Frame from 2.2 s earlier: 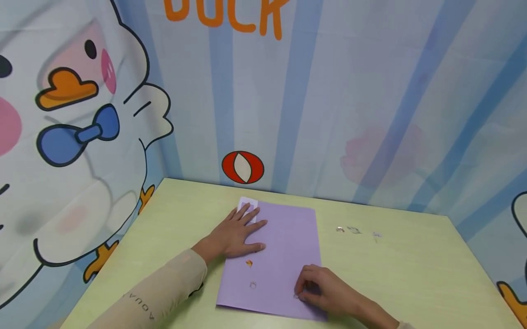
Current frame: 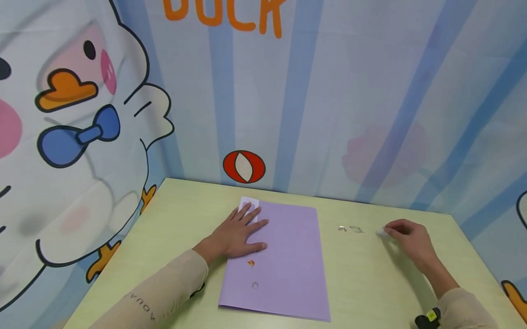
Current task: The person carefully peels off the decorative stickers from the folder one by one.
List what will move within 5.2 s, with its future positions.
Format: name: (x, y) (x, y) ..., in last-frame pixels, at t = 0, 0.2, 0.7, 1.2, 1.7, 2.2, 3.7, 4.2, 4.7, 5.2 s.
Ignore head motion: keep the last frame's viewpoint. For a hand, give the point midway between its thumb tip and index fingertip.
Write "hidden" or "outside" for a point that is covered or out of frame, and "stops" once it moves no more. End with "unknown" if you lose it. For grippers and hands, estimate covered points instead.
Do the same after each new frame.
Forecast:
small clear round sticker: (383, 232) (389, 233) (394, 238) stops
right hand: (376, 222) (381, 224) (384, 230) (386, 226) (379, 224) (339, 220) (260, 243) stops

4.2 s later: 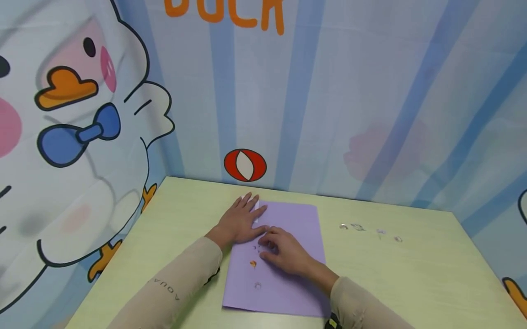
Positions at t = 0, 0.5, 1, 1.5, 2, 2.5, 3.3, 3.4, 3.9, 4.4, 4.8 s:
pale purple translucent sticker: (258, 247) (258, 246) (258, 246) (257, 246) (259, 247) (263, 248) (273, 241) (276, 242) (298, 241) (342, 224) (362, 223)
right hand: (260, 242) (260, 242) (260, 239) (261, 238) (262, 238) (266, 238) (277, 232) (279, 231) (299, 231) (338, 218) (358, 217)

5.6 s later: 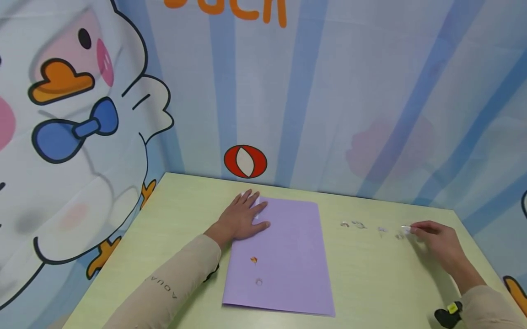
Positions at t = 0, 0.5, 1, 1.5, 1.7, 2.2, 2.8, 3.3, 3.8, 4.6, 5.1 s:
right hand: (398, 222) (404, 228) (406, 229) (405, 229) (401, 227) (374, 219) (349, 216) (319, 225) (292, 238) (260, 250) (255, 254)

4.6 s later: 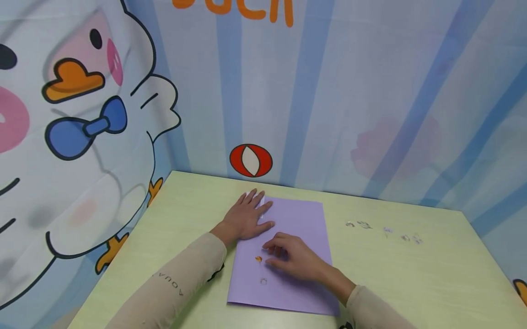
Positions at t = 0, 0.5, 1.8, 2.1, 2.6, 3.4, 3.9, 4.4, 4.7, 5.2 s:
small orange sticker: (259, 260) (258, 260) (262, 261) (264, 260) (283, 241) (319, 213) (347, 219) (355, 230) (354, 235) (352, 237)
right hand: (264, 248) (260, 252) (263, 252) (266, 251) (284, 236) (316, 211) (341, 215) (347, 224) (348, 229) (343, 229)

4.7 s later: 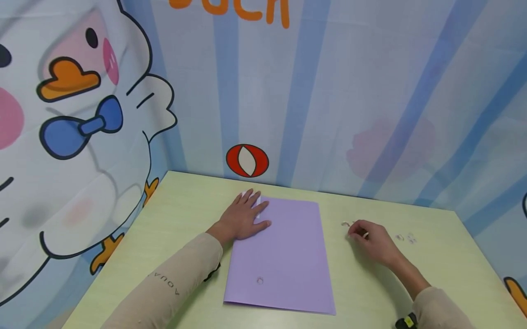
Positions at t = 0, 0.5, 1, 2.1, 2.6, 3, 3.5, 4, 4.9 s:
right hand: (344, 229) (339, 229) (336, 230) (326, 227) (292, 247) (270, 262) (260, 271) stops

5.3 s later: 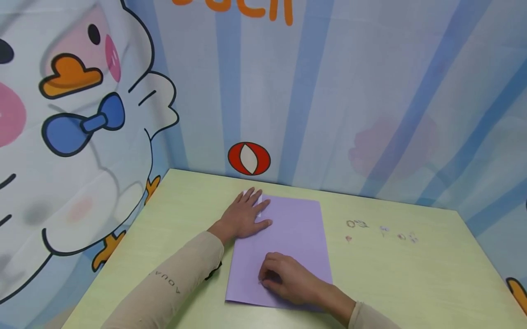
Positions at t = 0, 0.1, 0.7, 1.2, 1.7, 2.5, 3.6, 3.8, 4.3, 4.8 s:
small silvery ring-shaped sticker: (261, 281) (261, 281) (267, 276) (286, 252) (300, 239) (330, 229) (359, 239) (359, 239) (359, 240) hidden
right hand: (261, 273) (262, 272) (268, 266) (282, 244) (296, 232) (325, 222) (352, 231) (351, 232) (351, 230) (328, 225)

